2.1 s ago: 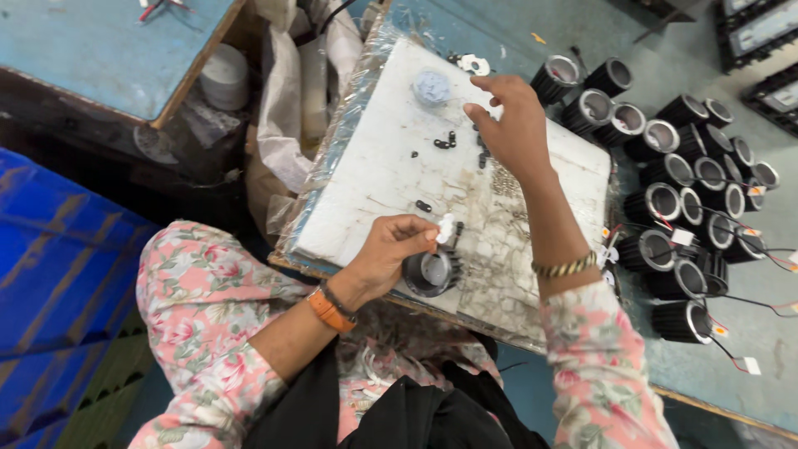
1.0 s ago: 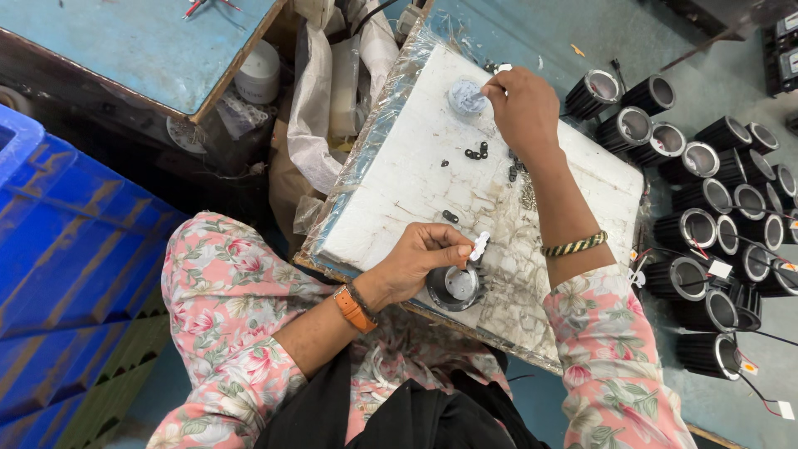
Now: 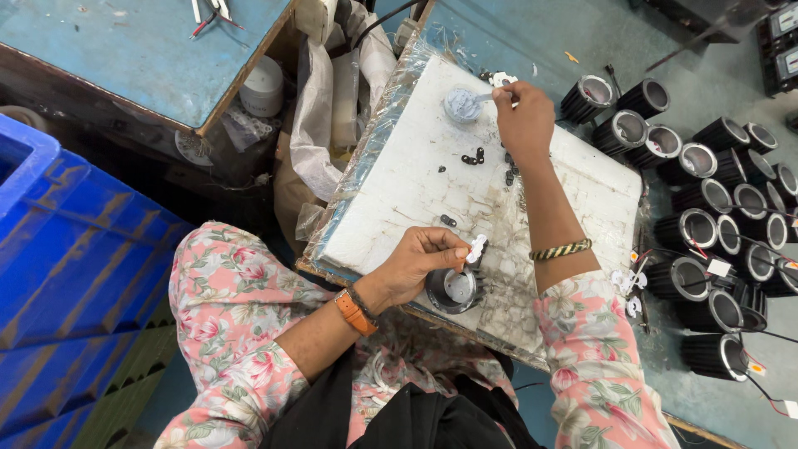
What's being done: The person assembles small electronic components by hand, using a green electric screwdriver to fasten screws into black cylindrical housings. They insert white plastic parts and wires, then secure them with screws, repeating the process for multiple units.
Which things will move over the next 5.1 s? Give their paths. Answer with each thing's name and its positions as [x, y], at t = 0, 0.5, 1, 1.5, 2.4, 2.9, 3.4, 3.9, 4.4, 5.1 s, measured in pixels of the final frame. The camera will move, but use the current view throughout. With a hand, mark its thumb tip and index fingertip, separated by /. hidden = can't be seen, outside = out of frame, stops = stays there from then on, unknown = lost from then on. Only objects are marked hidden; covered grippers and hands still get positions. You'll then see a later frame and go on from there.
thin paste applicator stick: [484, 97] [482, 94] [475, 118] [485, 92] [504, 126] [499, 230] [482, 245] [483, 248] stops
right hand: [496, 88]/[501, 91] [495, 85]/[497, 87] [484, 113]/[482, 124] [495, 88]/[492, 90] [524, 134]/[515, 133] [524, 237]/[511, 228] [501, 255]/[496, 243] [494, 262]/[495, 250] [506, 265]/[504, 251] [510, 270]/[503, 255]

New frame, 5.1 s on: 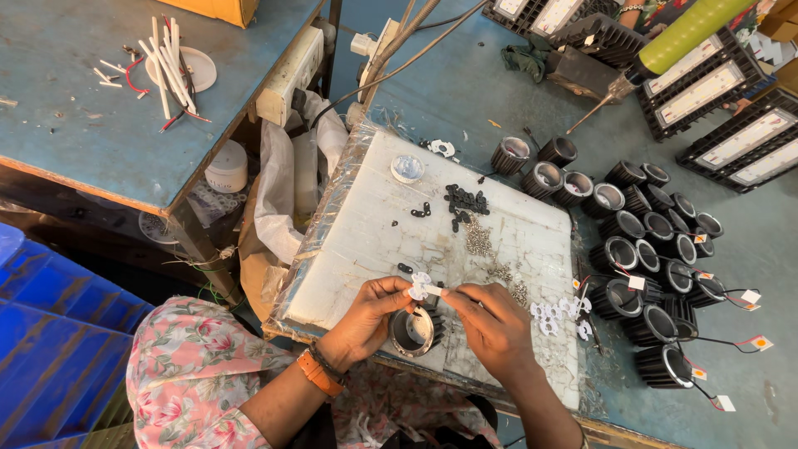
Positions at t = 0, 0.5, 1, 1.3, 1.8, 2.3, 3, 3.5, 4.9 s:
thin paste applicator stick: [433, 289] [434, 285] [436, 282] [441, 281] [442, 286] [436, 284] [439, 279] [432, 195] hidden
right hand: [457, 305]/[447, 290] [465, 300]/[451, 285] [461, 296]/[452, 282] [464, 292]/[458, 280] [460, 289]/[455, 281] [450, 287]/[445, 287] [452, 279]/[448, 280] [442, 195]/[441, 197] [394, 361]/[458, 310]

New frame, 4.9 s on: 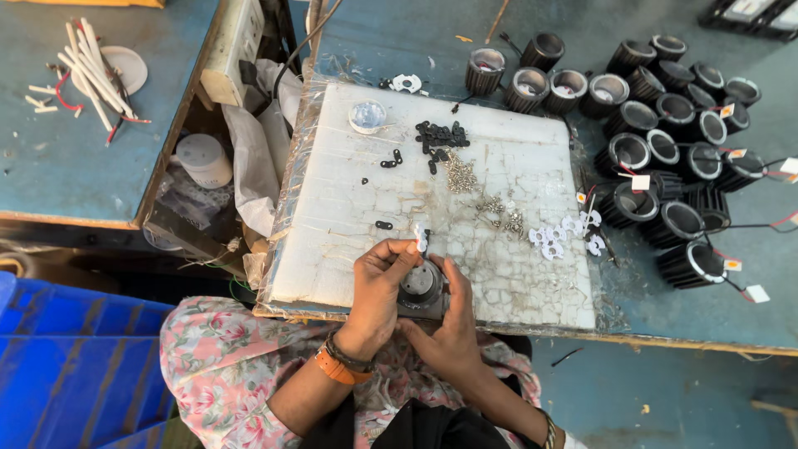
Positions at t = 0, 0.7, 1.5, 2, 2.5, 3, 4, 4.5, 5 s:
white plastic LED chip holder: [420, 238] [438, 281] hidden hidden hidden [418, 279] [413, 276] [412, 283] [422, 285]
left hand: [412, 247]/[417, 249] [421, 289]/[422, 279] [411, 283]/[409, 278] [408, 281]/[405, 276] [416, 286]/[409, 277] [390, 312]/[408, 295] [393, 309]/[402, 295] [399, 313]/[400, 299] [394, 312]/[411, 297]
right hand: [395, 322]/[449, 258] [412, 321]/[465, 240] [408, 314]/[457, 241] [419, 312]/[432, 290] [425, 310]/[423, 286] [429, 309]/[425, 287] [426, 311]/[423, 287] [420, 312]/[440, 265] [452, 260]/[438, 250]

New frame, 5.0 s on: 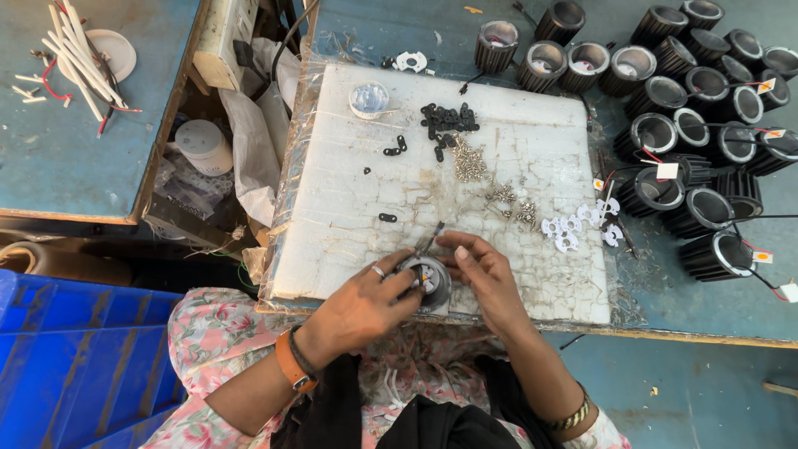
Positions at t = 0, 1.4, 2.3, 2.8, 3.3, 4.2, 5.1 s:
white plastic LED chip holder: [428, 278] [444, 299] [419, 274] [416, 271] [417, 263] [413, 268] [411, 269]
black cylindrical housing with wire: [428, 283] [444, 303] [422, 275] [420, 272] [418, 264] [416, 267] [432, 276]
green electric screwdriver: hidden hidden hidden outside outside [667, 54] [558, 217]
left hand: [399, 306]/[416, 291] [407, 328]/[419, 318] [388, 300]/[405, 290] [399, 299]/[404, 289] [404, 297]/[407, 282] [404, 302]/[405, 285] [431, 323]/[415, 296]
right hand: [460, 250]/[445, 239] [437, 232]/[432, 240] [559, 210]/[558, 180] outside unknown

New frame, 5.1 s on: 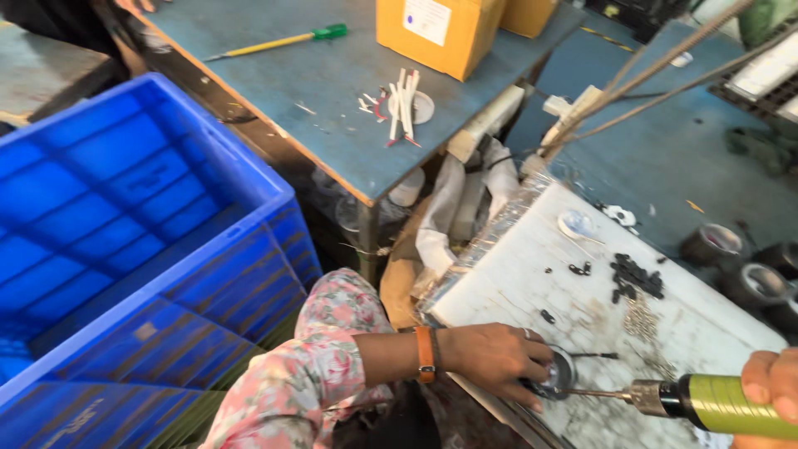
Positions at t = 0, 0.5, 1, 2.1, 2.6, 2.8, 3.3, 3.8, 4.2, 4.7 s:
black cylindrical housing with wire: [554, 372] [543, 356] [544, 353] [541, 355] [542, 355] [542, 356] [543, 354] [536, 356] [535, 355] [545, 351]
green electric screwdriver: [723, 403] outside outside outside outside outside [797, 339] outside outside outside
left hand: [531, 409]/[524, 378] [528, 389]/[523, 364] [535, 378]/[527, 359] [524, 383]/[523, 362] [525, 381]/[526, 361] [524, 381]/[526, 362] [527, 379]/[525, 360] [519, 379]/[528, 362] [518, 376]/[526, 361] [534, 378]/[537, 362]
right hand: outside outside outside outside outside/[739, 312] outside/[736, 311] outside/[716, 310] outside outside outside

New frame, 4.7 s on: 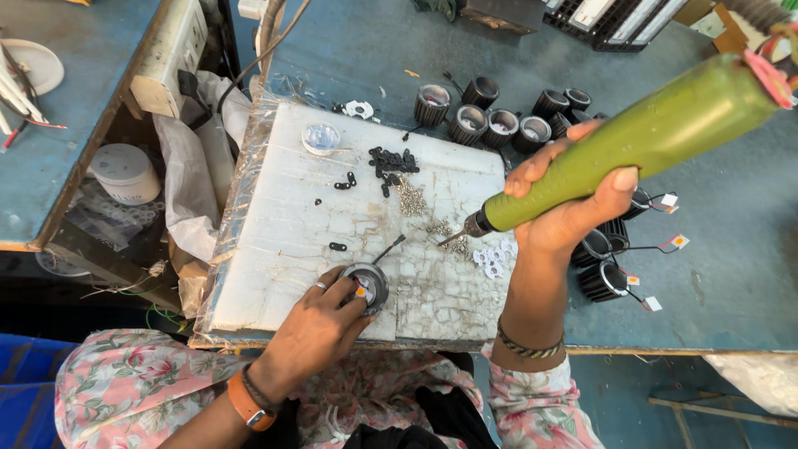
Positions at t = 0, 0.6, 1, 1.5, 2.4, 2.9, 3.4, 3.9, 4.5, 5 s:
white plastic LED chip holder: [363, 292] [361, 290] [366, 300] [362, 298] [362, 298] [362, 298] [362, 298] [362, 298] [372, 305] [375, 300]
black cylindrical housing with wire: [365, 288] [364, 287] [367, 293] [362, 294] [362, 294] [371, 287] [368, 291] [368, 296] [376, 304] [377, 300]
green electric screwdriver: [617, 147] [597, 136] [596, 175] [607, 147] [630, 170] [588, 234] [567, 233] [587, 236] [585, 231] [580, 228]
left hand: [366, 323]/[361, 307] [369, 321]/[362, 302] [382, 314]/[369, 288] [411, 264]/[412, 261] [417, 265]/[405, 255] [386, 318]/[371, 309] [385, 325]/[370, 316] [363, 338]/[392, 268] [399, 329]/[377, 266] [352, 343]/[368, 310]
right hand: [628, 174]/[567, 142] [625, 167]/[553, 134] [667, 209]/[559, 166] [638, 176]/[556, 141] [678, 201]/[581, 165] [737, 269]/[605, 201] [711, 266]/[582, 201] [730, 268]/[610, 201] [701, 265]/[612, 193] [689, 260]/[608, 169]

